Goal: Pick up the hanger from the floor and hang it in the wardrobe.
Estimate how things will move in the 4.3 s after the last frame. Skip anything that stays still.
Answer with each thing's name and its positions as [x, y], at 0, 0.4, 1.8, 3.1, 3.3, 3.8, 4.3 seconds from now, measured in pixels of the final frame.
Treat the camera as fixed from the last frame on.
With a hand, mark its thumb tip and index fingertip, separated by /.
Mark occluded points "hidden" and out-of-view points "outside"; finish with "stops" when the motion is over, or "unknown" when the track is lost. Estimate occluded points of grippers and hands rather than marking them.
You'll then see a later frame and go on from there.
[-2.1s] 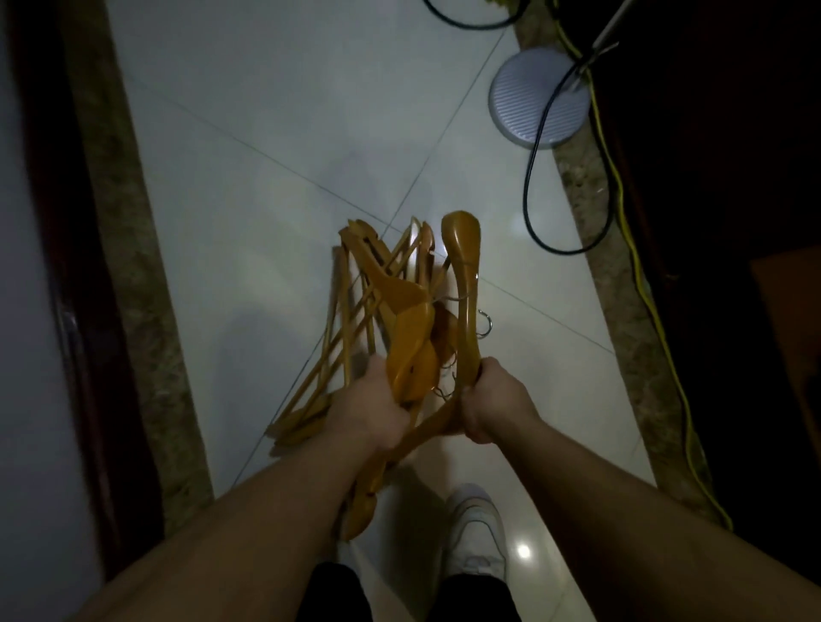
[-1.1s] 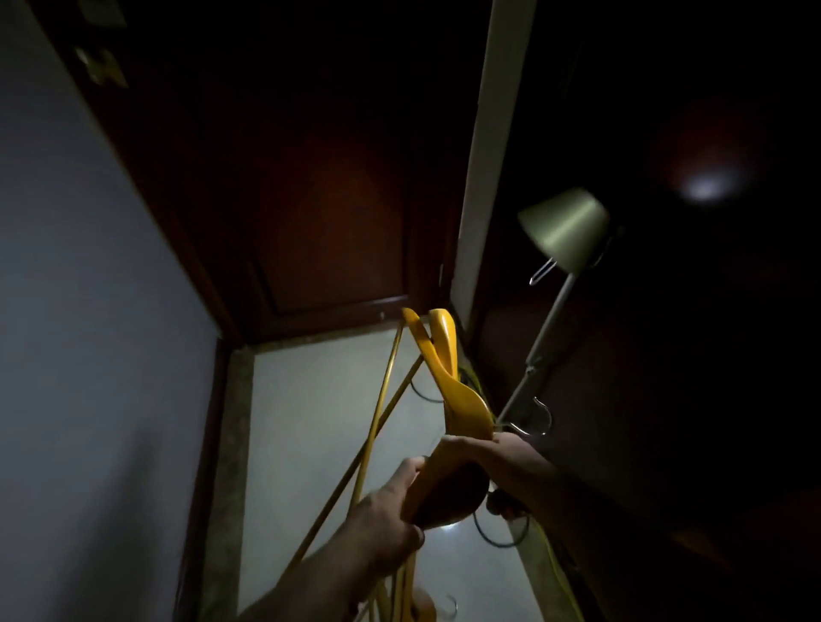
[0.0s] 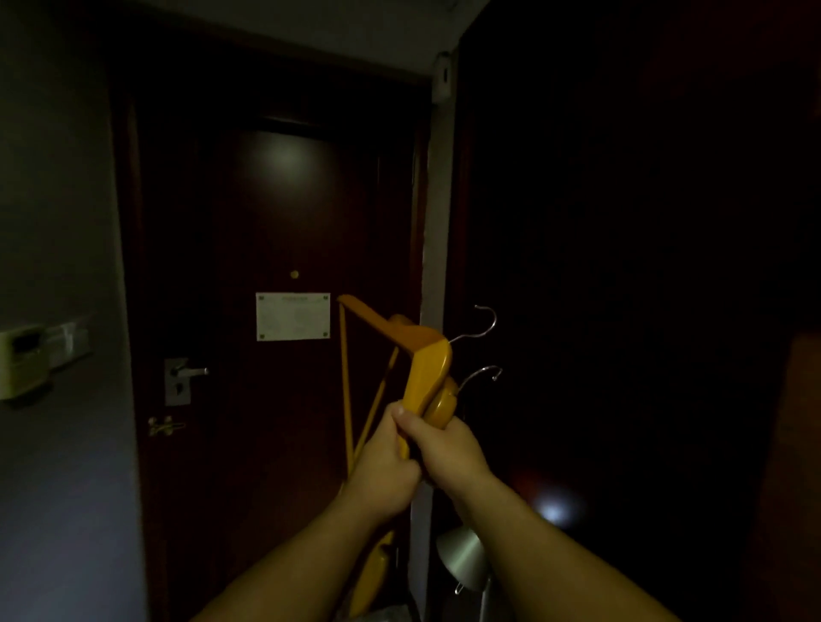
wooden hanger with metal hook: [425, 359] [581, 302] outside outside outside outside outside
wooden hanger with metal hook: [440, 403] [586, 361] hidden outside outside outside outside
left hand: [426, 452]/[435, 405] [582, 441]/[569, 348] outside outside outside outside outside
right hand: [391, 409]/[391, 423] [529, 349]/[544, 360] unknown

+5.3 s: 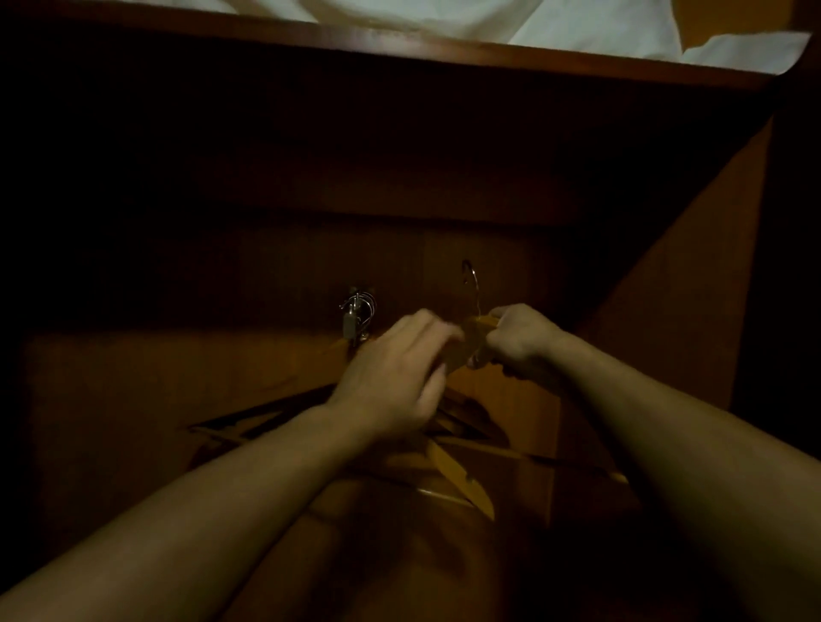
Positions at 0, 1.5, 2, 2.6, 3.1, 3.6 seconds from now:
wooden hanger with metal hook: [477, 340] [425, 354] [387, 338] [375, 350] stops
left hand: [448, 365]/[457, 343] [276, 288]/[297, 290] [348, 372]/[346, 355] [344, 376]/[339, 350] [360, 374]/[351, 344] [310, 416]/[288, 375]
right hand: [473, 362]/[475, 345] [421, 364]/[424, 350] [378, 337]/[383, 334] [363, 337]/[359, 354] [335, 340]/[353, 328] [384, 425]/[407, 367]

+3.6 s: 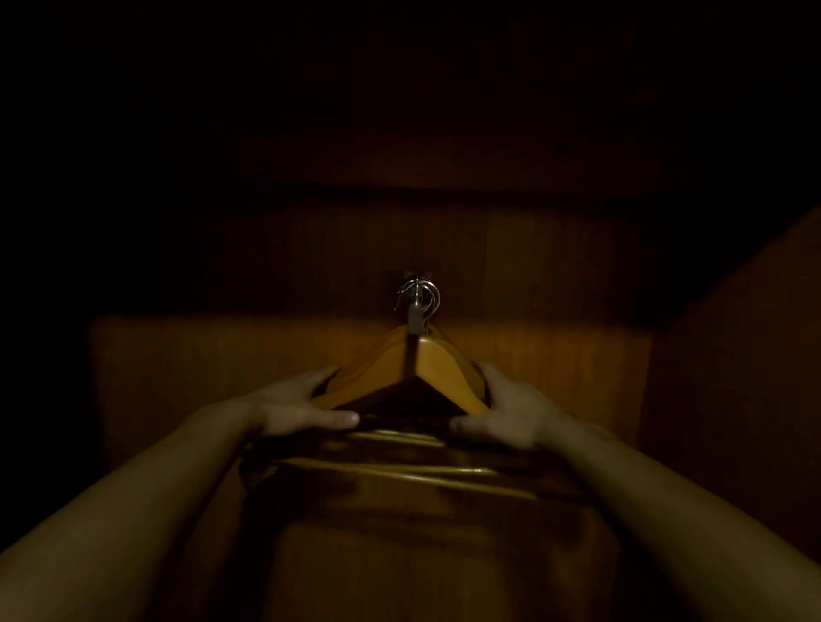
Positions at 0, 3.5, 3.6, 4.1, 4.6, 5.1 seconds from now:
left hand: [366, 414]/[340, 365] [364, 368]/[357, 368] [364, 366]/[357, 368] [364, 415]/[368, 378] [375, 417]/[364, 368] [359, 418]/[362, 364]
right hand: [446, 425]/[468, 360] [538, 353]/[538, 381] [526, 387]/[543, 405] [515, 449]/[528, 427] [524, 430]/[538, 408] [515, 436]/[530, 428]

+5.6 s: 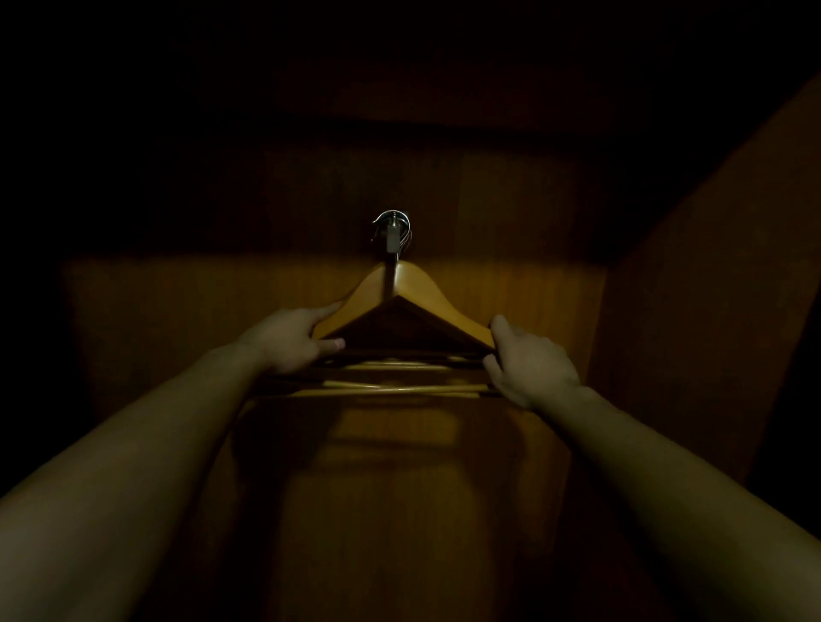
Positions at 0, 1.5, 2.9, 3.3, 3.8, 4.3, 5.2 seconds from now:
right hand: [481, 349]/[493, 341] outside/[340, 529] unknown

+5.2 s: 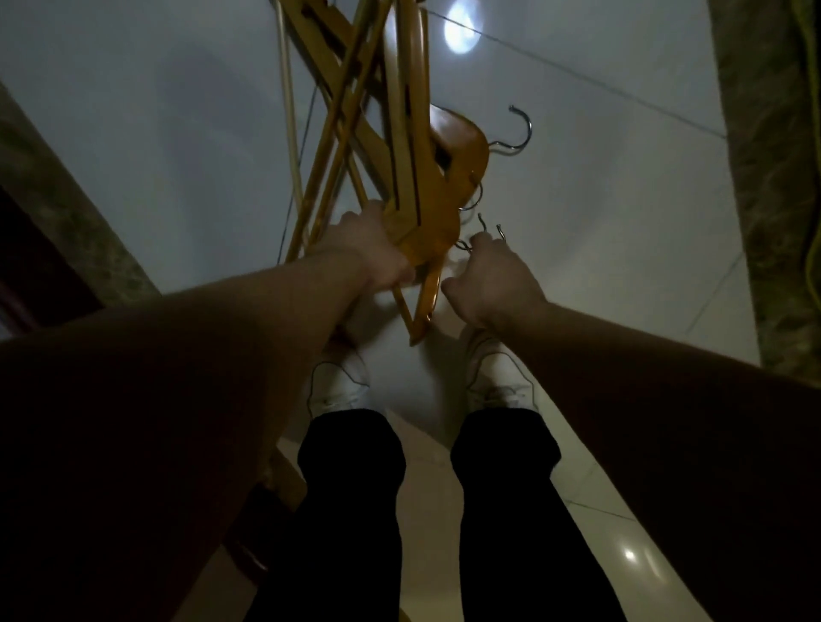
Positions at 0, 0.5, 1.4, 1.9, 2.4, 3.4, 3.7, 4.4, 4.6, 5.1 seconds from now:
wooden hanger with metal hook: [432, 221] [423, 243] hidden hidden hidden hidden hidden hidden hidden hidden
wooden hanger with metal hook: [400, 212] [392, 230] hidden hidden hidden hidden hidden hidden hidden hidden
left hand: [422, 275]/[381, 204] [416, 302]/[376, 238] unknown
right hand: [443, 278]/[470, 243] [454, 263]/[454, 270] unknown

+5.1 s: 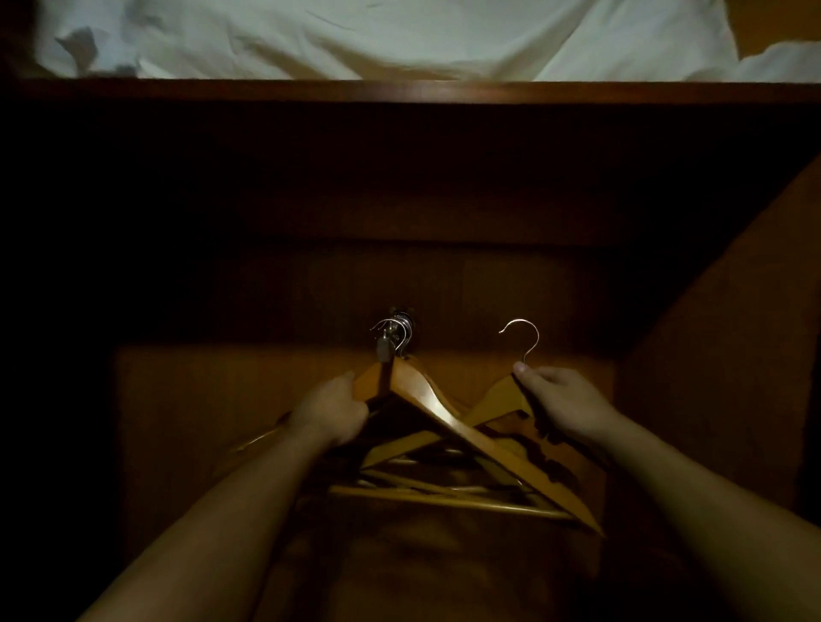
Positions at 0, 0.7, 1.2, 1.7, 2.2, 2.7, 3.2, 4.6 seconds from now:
wooden hanger with metal hook: [395, 382] [385, 392] [384, 391] [383, 391] [381, 395] [393, 399] [392, 409] hidden
wooden hanger with metal hook: [509, 396] [495, 366] [402, 370] [395, 372] [398, 382] [414, 388] [412, 410] hidden
left hand: [355, 407]/[359, 395] [340, 418]/[348, 407] [333, 421]/[344, 408] [365, 423]/[352, 394] [351, 422]/[352, 386] [339, 448]/[330, 402] [183, 562]/[154, 468] unknown
right hand: [516, 362]/[511, 395] [497, 326]/[501, 362] [406, 339]/[408, 358] [401, 356]/[400, 368] [383, 402]/[398, 364] [438, 447]/[443, 406] [286, 537]/[294, 500] unknown

